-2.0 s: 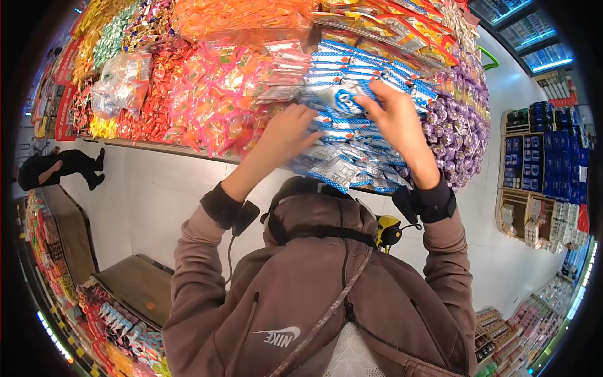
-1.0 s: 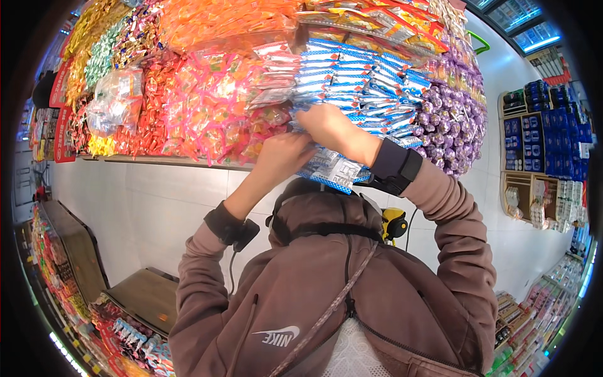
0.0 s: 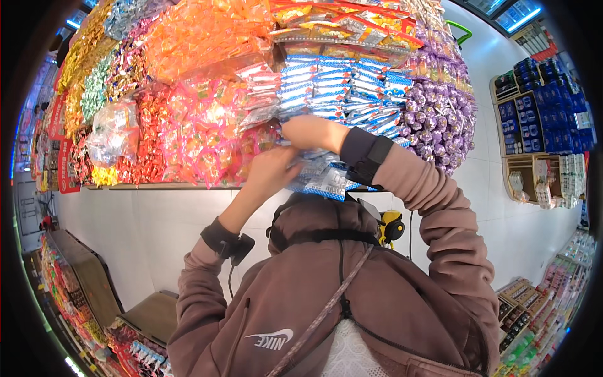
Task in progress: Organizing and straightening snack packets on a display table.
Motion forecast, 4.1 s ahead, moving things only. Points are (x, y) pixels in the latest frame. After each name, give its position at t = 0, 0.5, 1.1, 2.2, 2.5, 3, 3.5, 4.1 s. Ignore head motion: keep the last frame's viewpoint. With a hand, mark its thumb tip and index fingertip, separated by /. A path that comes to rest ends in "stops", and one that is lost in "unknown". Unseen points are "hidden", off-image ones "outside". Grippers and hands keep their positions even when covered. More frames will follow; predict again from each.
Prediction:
left hand: (302, 164)/(298, 147) (295, 152)/(289, 130) (296, 158)/(292, 138) (323, 111)/(324, 90) (336, 36)/(337, 23) outside outside outside
right hand: (295, 141)/(294, 137) (380, 136)/(372, 129) (394, 158)/(387, 151) (420, 130)/(413, 122) (452, 89)/(445, 81) (422, 38)/(415, 32) (407, 5)/(405, 7) (398, 4)/(388, 5)

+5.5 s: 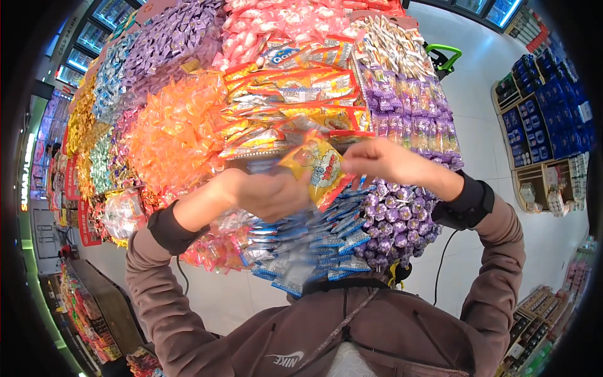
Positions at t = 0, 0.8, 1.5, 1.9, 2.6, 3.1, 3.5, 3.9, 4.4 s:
yellow snack packet with red edges: (318, 170) (384, 107) (357, 93) (313, 97) (291, 104) (286, 106) hidden hidden hidden
left hand: (296, 179)/(300, 177) (309, 135)/(305, 128) (314, 129)/(302, 109) (302, 143)/(305, 118) (305, 146)/(305, 119) (294, 131)/(297, 118) (303, 129)/(300, 114) (307, 109)/(303, 100) (316, 130)/(320, 124)
right hand: (344, 159)/(343, 172) (382, 114)/(379, 103) (365, 99)/(366, 81) (325, 101)/(323, 81) (304, 107)/(304, 100) (299, 102)/(300, 98) (308, 88)/(307, 82) (394, 168)/(387, 162) (387, 222)/(373, 219)

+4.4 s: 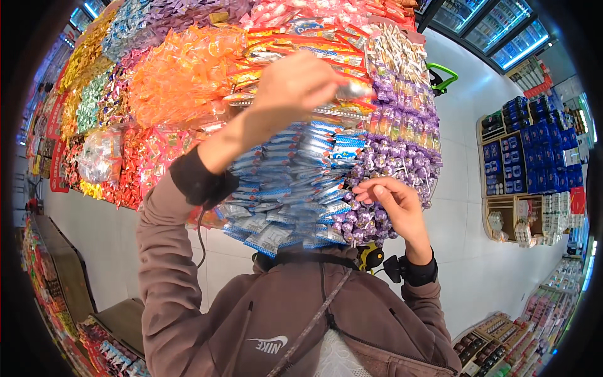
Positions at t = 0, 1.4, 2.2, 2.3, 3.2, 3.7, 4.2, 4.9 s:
yellow snack packet with red edges: (347, 88) (350, 174) (349, 176) (349, 176) (343, 188) (343, 189) (348, 186) (351, 182)
left hand: (330, 85)/(334, 80) (311, 176)/(319, 170) (328, 157)/(332, 160) (328, 157)/(331, 161) (329, 166)/(328, 172) (328, 167)/(330, 173) (328, 169)/(330, 159) (322, 166)/(317, 160)
right hand: (376, 184)/(362, 182) (369, 183)/(364, 172) (346, 200)/(342, 186) (346, 200)/(341, 187) (341, 215)/(333, 205) (340, 216)/(333, 206) (345, 212)/(338, 200) (348, 209)/(342, 196)

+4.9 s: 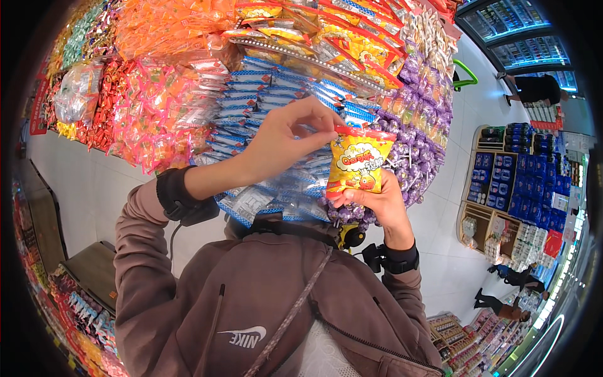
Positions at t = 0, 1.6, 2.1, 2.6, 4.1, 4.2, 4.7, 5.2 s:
yellow snack packet with red edges: (359, 162) (354, 162) (354, 163) (362, 145) (355, 183) (356, 183) (340, 128) (356, 129)
left hand: (332, 137)/(327, 127) (326, 138)/(325, 132) (325, 137)/(323, 131) (324, 136)/(326, 130) (353, 156)/(352, 177) (355, 156)/(351, 178) (325, 113)/(331, 120) (344, 179)/(362, 159)
right hand: (346, 191)/(342, 173) (343, 191)/(339, 173) (342, 191)/(338, 174) (363, 172)/(371, 165) (342, 228)/(327, 219) (338, 224)/(322, 221) (339, 195)/(329, 176) (367, 149)/(353, 134)

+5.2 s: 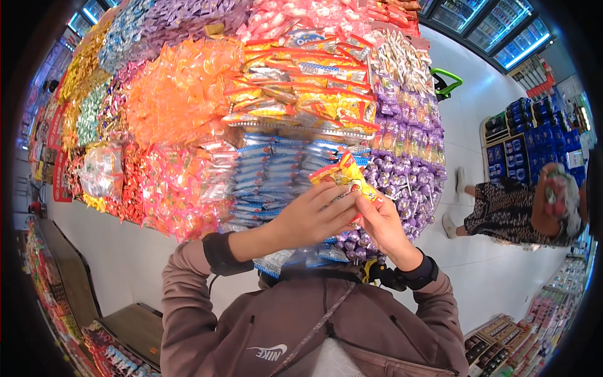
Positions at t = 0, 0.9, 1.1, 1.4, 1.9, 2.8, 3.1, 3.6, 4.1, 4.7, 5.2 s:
yellow snack packet with red edges: (347, 179) (370, 82) (358, 87) (346, 98) (342, 103) (339, 107) hidden hidden hidden hidden hidden
left hand: (346, 223)/(356, 204) (340, 116)/(338, 99) (338, 123)/(334, 101) (334, 123)/(331, 106) (335, 125)/(333, 108) (339, 122)/(335, 105) (340, 103)/(330, 91) (333, 108)/(322, 92) (315, 110)/(305, 88) (296, 102)/(290, 87) (269, 54)/(274, 43)
right hand: (360, 194)/(347, 182) (376, 88)/(378, 71) (368, 90)/(368, 77) (364, 101)/(359, 93) (359, 101)/(356, 96) (347, 108)/(346, 106) (385, 125)/(384, 116) outside/(431, 360) outside (368, 308)/(363, 304) (338, 227)/(333, 213)

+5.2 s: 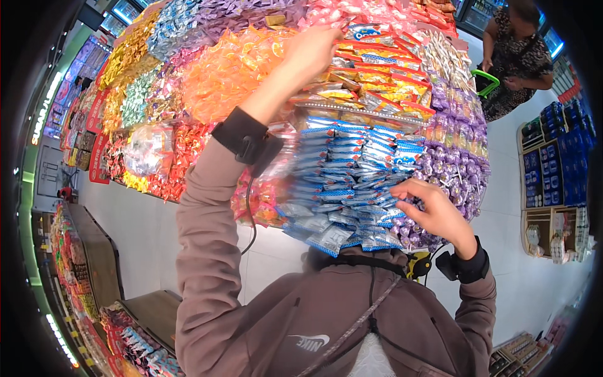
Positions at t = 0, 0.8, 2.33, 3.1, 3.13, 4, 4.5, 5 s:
yellow snack packet with red edges: hidden hidden (329, 165) (368, 185) (369, 183) (374, 189) stops
left hand: (335, 43)/(338, 34) (311, 84)/(306, 81) (335, 152)/(354, 142) (364, 151)/(373, 148) (359, 149)/(369, 149) (363, 162)/(369, 171) stops
right hand: (402, 203)/(397, 191) (402, 209)/(398, 196) (382, 206)/(375, 193) (372, 214)/(366, 209) (375, 211)/(369, 206) (383, 210)/(380, 204) stops

